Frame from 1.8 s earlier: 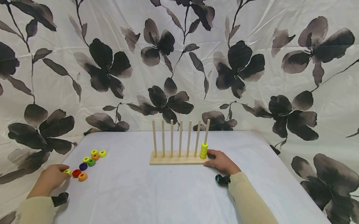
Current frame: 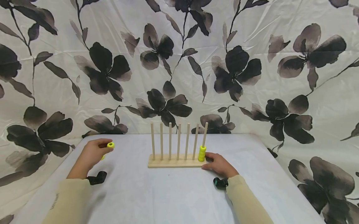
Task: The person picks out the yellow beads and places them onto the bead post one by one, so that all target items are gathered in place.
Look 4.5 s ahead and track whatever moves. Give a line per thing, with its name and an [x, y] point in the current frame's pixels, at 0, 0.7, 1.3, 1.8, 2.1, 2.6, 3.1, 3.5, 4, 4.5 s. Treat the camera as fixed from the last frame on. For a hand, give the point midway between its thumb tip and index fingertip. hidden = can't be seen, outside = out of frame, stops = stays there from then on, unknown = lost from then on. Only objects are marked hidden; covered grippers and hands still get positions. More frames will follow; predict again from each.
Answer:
yellow bead: [111, 145] [127, 139] [139, 133] [150, 128] [155, 126] [163, 125] [173, 124] [180, 122] [189, 120] [197, 119]
left hand: [109, 144] [124, 137] [136, 132] [147, 128] [152, 126] [160, 125] [170, 123] [176, 121] [185, 120] [192, 119]

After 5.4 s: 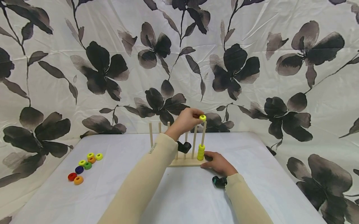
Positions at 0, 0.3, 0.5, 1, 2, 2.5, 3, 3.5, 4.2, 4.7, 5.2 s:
yellow bead: [203, 118] [205, 118] [205, 119] [206, 120] [202, 144] stops
left hand: [198, 117] [200, 118] [201, 118] [202, 119] [193, 115] [179, 111] [163, 109] [147, 113] [127, 125] [116, 132] [105, 136]

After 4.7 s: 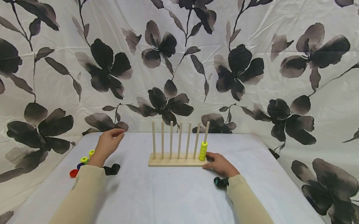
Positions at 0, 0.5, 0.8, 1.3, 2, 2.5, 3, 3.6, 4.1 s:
yellow bead: [102, 155] [102, 155] [102, 155] [102, 155] [102, 155] [102, 155] [105, 154] [107, 153] [110, 149]
left hand: [120, 131] [108, 135] [102, 138] [100, 145] [99, 150] [101, 151] [101, 154] [103, 154] [108, 149]

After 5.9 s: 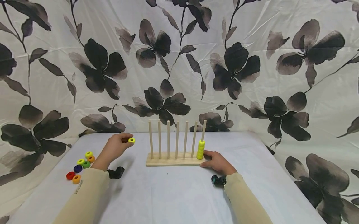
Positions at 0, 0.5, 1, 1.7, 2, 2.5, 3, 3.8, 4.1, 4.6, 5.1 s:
yellow bead: [132, 141] [136, 138] [140, 135] [146, 131] [149, 130] [161, 128] [170, 124] [183, 122] [187, 121] [194, 119] [198, 119]
left hand: [129, 139] [133, 137] [137, 134] [142, 130] [145, 130] [157, 127] [166, 124] [179, 122] [183, 120] [190, 119] [193, 118]

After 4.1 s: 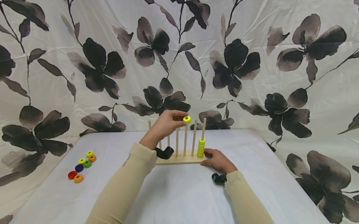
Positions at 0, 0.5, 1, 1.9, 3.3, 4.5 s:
yellow bead: [187, 119] [194, 118] [198, 117] [202, 117] [205, 120] [203, 137]
left hand: [182, 119] [190, 118] [193, 117] [197, 116] [199, 116] [184, 111]

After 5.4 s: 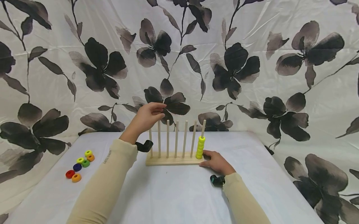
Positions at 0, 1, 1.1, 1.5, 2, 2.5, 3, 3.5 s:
left hand: [160, 110] [138, 119] [135, 120] [124, 122] [112, 126] [102, 132] [96, 139] [90, 147]

